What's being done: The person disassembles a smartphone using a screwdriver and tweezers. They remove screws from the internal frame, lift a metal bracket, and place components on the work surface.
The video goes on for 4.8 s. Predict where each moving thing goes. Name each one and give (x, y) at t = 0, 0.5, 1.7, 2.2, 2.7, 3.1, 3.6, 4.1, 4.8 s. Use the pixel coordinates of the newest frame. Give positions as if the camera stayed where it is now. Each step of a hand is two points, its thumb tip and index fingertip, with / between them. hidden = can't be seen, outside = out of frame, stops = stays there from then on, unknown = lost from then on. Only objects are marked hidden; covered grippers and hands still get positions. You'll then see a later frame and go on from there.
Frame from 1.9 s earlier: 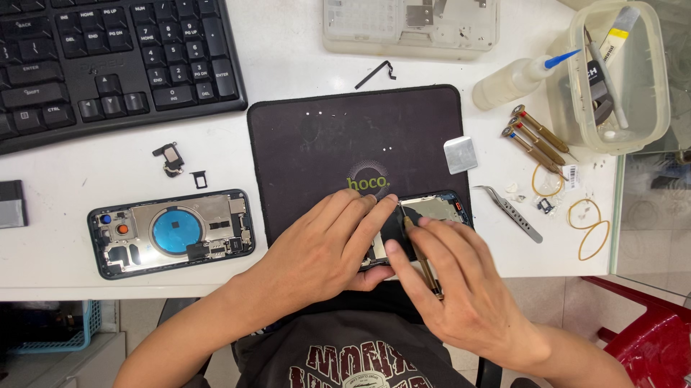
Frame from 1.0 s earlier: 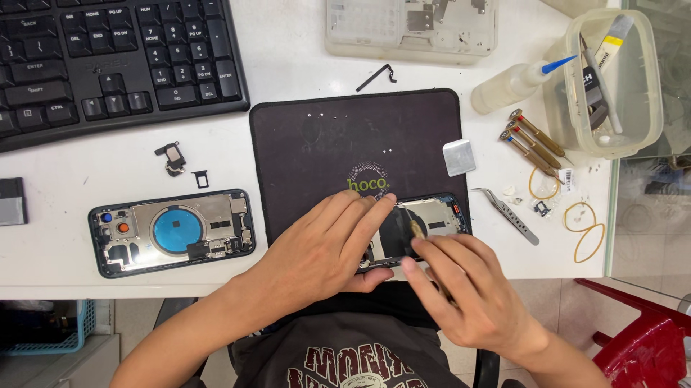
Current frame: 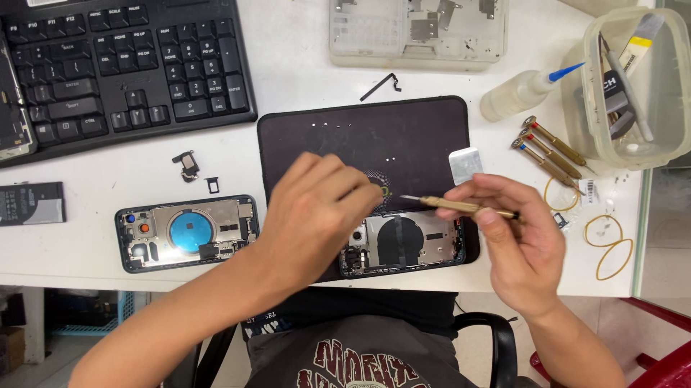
brass precision screwdriver: (462, 206) (513, 217) (483, 224) (484, 226) (524, 223) (524, 223) (523, 236) (422, 259) (418, 257)
thin silver metal bracket: hidden hidden hidden hidden (400, 144) (386, 143) (376, 149) stops
left hand: (365, 204)/(374, 191) (359, 169)/(379, 144) (400, 230)/(415, 211) (406, 227)/(407, 222) (385, 148)/(378, 142) (380, 142)/(370, 141) (372, 297)/(370, 207) (379, 290)/(366, 210) (380, 293)/(366, 210)
right hand: (485, 212)/(479, 180) (534, 225)/(536, 198) (494, 224)/(498, 193) (496, 228)/(499, 193) (543, 224)/(551, 198) (542, 223)/(550, 197) (524, 242)/(548, 229) (428, 276)/(424, 273) (418, 271)/(414, 264)

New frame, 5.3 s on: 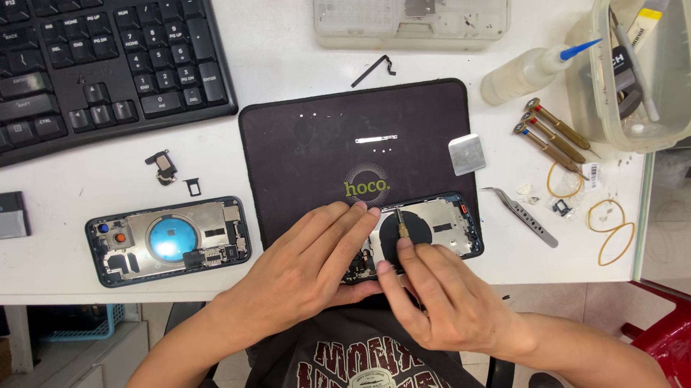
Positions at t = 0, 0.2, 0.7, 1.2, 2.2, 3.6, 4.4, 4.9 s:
brass precision screwdriver: (409, 248) (419, 263) (418, 260) (417, 262) (418, 265) (486, 120) (425, 272) (414, 261)
left hand: (375, 287)/(368, 211) (379, 288)/(367, 214) (379, 291)/(366, 211) (376, 292)/(362, 211) (373, 297)/(361, 212) (372, 296)/(358, 210) (378, 296)/(358, 204) (378, 297)/(357, 201)
right hand: (399, 266)/(391, 253) (411, 269)/(398, 252) (413, 272)/(392, 258) (408, 269)/(394, 248) (412, 274)/(386, 257) (464, 150)/(439, 102) (422, 273)/(430, 292) (408, 268)/(413, 279)

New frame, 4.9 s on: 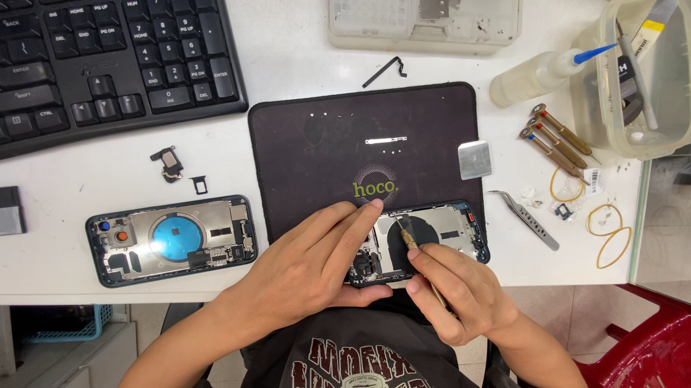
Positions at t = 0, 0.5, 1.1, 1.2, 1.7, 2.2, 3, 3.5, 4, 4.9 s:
brass precision screwdriver: (421, 262) (420, 268) (412, 262) (406, 258) (407, 263) (415, 268) (424, 262) (471, 152) (482, 130) (415, 280)
left hand: (386, 298)/(368, 202) (385, 293)/(369, 203) (381, 295)/(372, 205) (377, 294)/(372, 210) (373, 292)/(373, 210) (378, 298)/(370, 212) (377, 302)/(370, 208) (377, 295)/(372, 208) (376, 299)/(369, 209) (382, 297)/(368, 202)
right hand: (414, 269)/(421, 280) (407, 269)/(403, 273) (398, 271)/(396, 252) (399, 271)/(394, 252) (402, 287)/(381, 269) (405, 280)/(393, 263) (426, 289)/(417, 278) (481, 173)/(467, 142) (455, 161)/(433, 103) (415, 277)/(419, 307)

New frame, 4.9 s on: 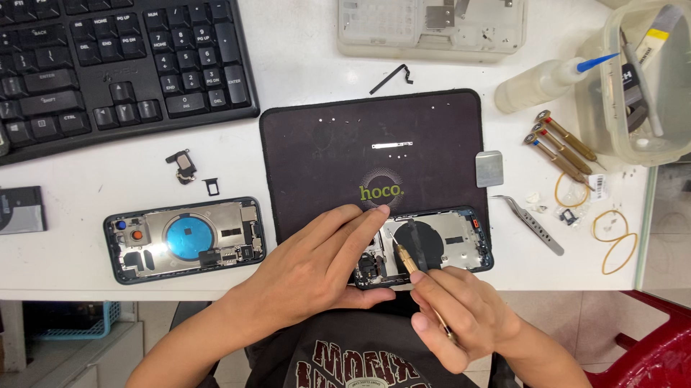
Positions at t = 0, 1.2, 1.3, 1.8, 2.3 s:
brass precision screwdriver: (421, 286) (411, 267) (410, 269) (397, 265) (400, 267)
left hand: (389, 301)/(377, 208) (392, 298)/(378, 211) (389, 296)/(379, 210) (376, 300)/(379, 211) (373, 299)/(378, 209)
right hand: (421, 282)/(425, 312) (402, 279)/(401, 283) (396, 281)/(394, 283) (388, 286)/(388, 261) (396, 278)/(376, 265)

